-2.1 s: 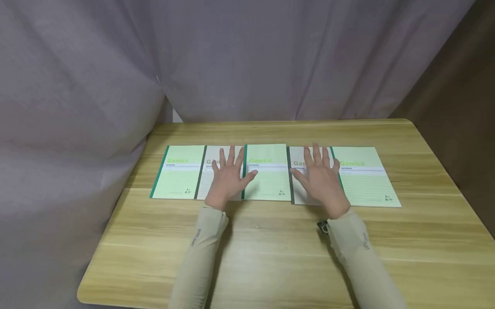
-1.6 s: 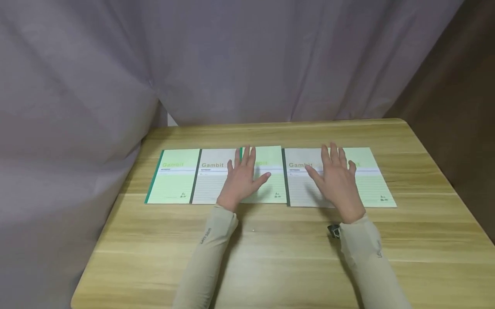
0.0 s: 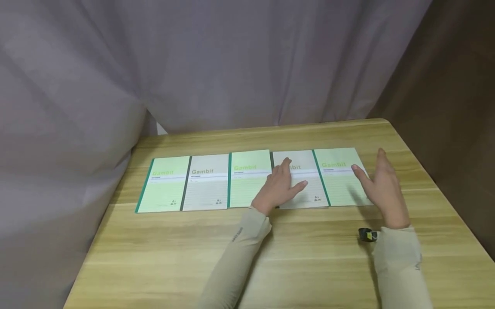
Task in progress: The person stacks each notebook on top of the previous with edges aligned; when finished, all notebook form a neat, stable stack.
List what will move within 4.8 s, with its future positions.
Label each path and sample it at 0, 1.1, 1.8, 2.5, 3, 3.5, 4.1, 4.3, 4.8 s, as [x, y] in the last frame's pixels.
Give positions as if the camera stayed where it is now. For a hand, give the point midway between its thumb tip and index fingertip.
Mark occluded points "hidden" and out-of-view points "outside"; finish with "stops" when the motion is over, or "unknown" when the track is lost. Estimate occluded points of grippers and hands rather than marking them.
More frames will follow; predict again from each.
light green notebook with green spine: [343, 176] [343, 176] [343, 176] [349, 177] [350, 179] [352, 180] [352, 177] [350, 176] [335, 169]
left hand: [305, 170] [324, 173] [334, 181] [337, 181] [341, 181] [336, 180] [333, 180] [330, 179] [316, 170]
right hand: [376, 156] [383, 164] [382, 176] [378, 179] [383, 189] [386, 185] [385, 183] [382, 183] [369, 177]

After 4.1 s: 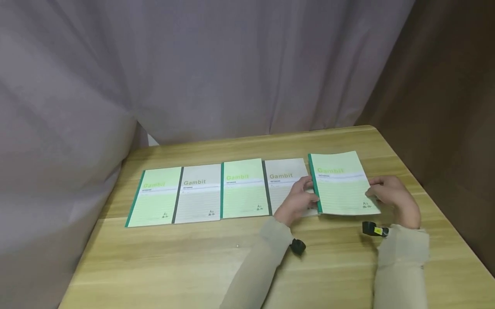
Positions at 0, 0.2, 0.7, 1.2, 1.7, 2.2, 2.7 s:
light green notebook with green spine: [343, 183] [340, 182] [326, 176] [314, 171] [294, 168] [279, 170] [266, 172]
left hand: [325, 187] [322, 185] [307, 177] [296, 176] [277, 172] [262, 174] [250, 175]
right hand: [374, 188] [372, 188] [359, 182] [346, 178] [326, 173] [310, 175] [296, 176]

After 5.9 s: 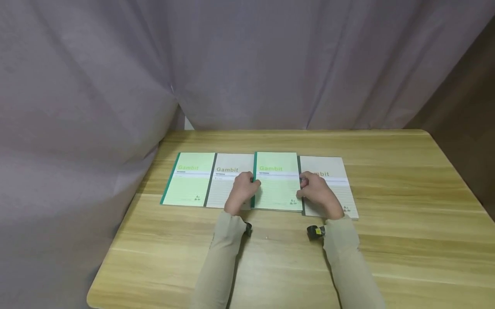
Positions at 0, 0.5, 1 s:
left hand: [265, 183] [265, 175] [271, 175]
right hand: [306, 185] [311, 180] [315, 175]

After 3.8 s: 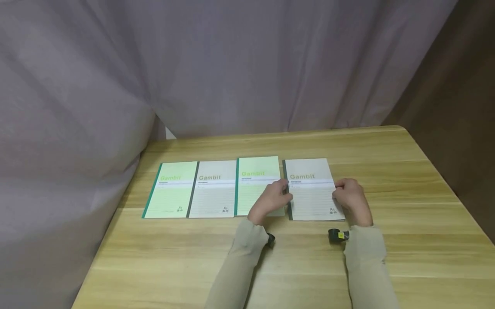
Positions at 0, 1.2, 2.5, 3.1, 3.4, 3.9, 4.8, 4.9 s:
grey notebook with dark spine: [312, 189] [314, 185] [309, 179] [306, 178] [302, 178] [300, 179] [280, 181] [277, 180]
left hand: [298, 187] [296, 185] [292, 179] [287, 177] [283, 177] [281, 178] [262, 180] [260, 180]
right hand: [343, 189] [343, 189] [337, 185] [337, 183] [333, 184] [331, 185] [310, 184] [307, 183]

